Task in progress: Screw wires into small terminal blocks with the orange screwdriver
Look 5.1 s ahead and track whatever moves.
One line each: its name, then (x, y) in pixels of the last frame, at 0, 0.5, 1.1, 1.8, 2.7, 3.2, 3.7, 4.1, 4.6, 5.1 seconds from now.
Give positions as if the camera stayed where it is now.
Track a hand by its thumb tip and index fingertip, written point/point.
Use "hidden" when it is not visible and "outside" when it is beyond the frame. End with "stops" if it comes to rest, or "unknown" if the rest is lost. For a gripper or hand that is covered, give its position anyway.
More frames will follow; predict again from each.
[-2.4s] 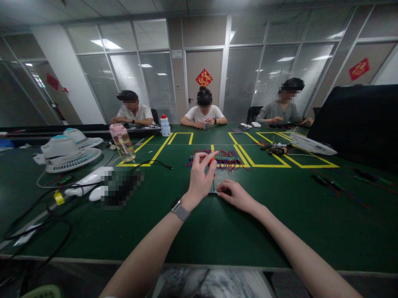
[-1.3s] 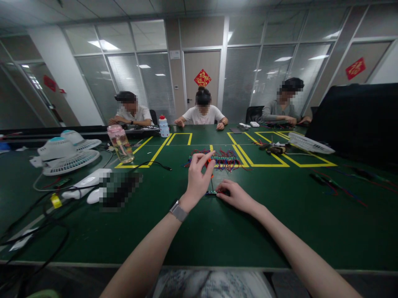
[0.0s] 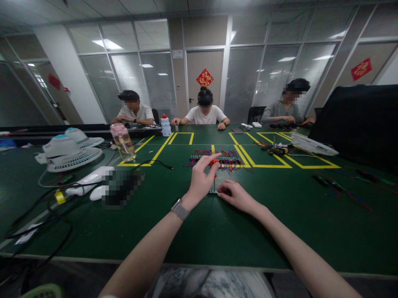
left hand: (218, 163)/(222, 155) (217, 163)/(216, 154) (210, 160)/(213, 148) (214, 161)/(215, 151) stops

